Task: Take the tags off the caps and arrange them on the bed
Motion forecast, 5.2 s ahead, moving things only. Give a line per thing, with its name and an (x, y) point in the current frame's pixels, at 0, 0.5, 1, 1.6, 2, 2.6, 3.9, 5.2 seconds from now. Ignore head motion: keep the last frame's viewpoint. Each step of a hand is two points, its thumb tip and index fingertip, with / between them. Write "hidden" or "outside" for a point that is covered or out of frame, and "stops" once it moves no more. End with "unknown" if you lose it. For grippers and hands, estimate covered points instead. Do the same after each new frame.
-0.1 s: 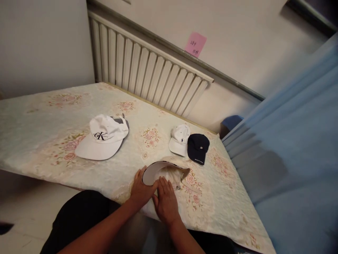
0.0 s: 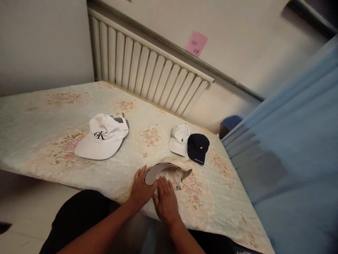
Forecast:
beige baseball cap: (168, 173) (168, 171) (163, 168) (160, 169) (159, 170) (158, 168) (157, 163) (152, 166)
left hand: (154, 180)/(147, 167) (152, 177)/(151, 167) (148, 174)/(147, 165) (144, 170)/(140, 166) (141, 181)/(135, 191) (161, 180)/(165, 177) (160, 184)/(167, 178) (161, 185)/(167, 180)
right hand: (155, 195)/(157, 180) (155, 195)/(157, 180) (156, 195)/(157, 181) (156, 195)/(157, 181) (156, 195)/(157, 181) (157, 194)/(157, 179) (173, 165)/(171, 163) unknown

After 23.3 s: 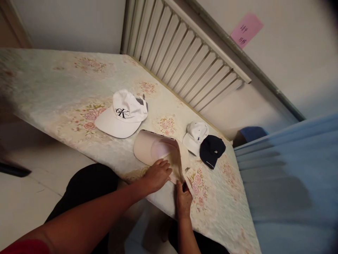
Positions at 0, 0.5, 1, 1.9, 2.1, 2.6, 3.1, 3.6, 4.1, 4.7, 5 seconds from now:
left hand: (170, 179)/(170, 173) (167, 171)/(167, 173) (166, 171)/(166, 173) (165, 167)/(165, 168) (165, 166)/(165, 168) (165, 166)/(165, 168) (165, 166)/(165, 168) (165, 167)/(165, 168) (164, 167)/(165, 169) (166, 171)/(167, 171) (166, 174)/(170, 170)

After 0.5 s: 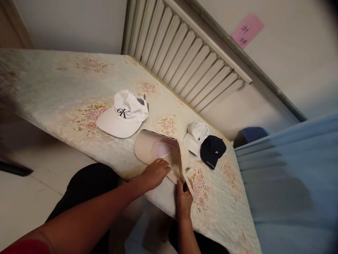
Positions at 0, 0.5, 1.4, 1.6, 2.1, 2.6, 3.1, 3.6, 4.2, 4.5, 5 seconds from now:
left hand: (167, 172)/(167, 173) (167, 171)/(167, 174) (166, 167)/(166, 168) (166, 166)/(166, 168) (165, 166)/(166, 168) (166, 167)/(165, 168) (166, 167)/(166, 168) (164, 167)/(166, 169) (166, 171)/(168, 171) (166, 174)/(171, 171) (171, 183)/(175, 172)

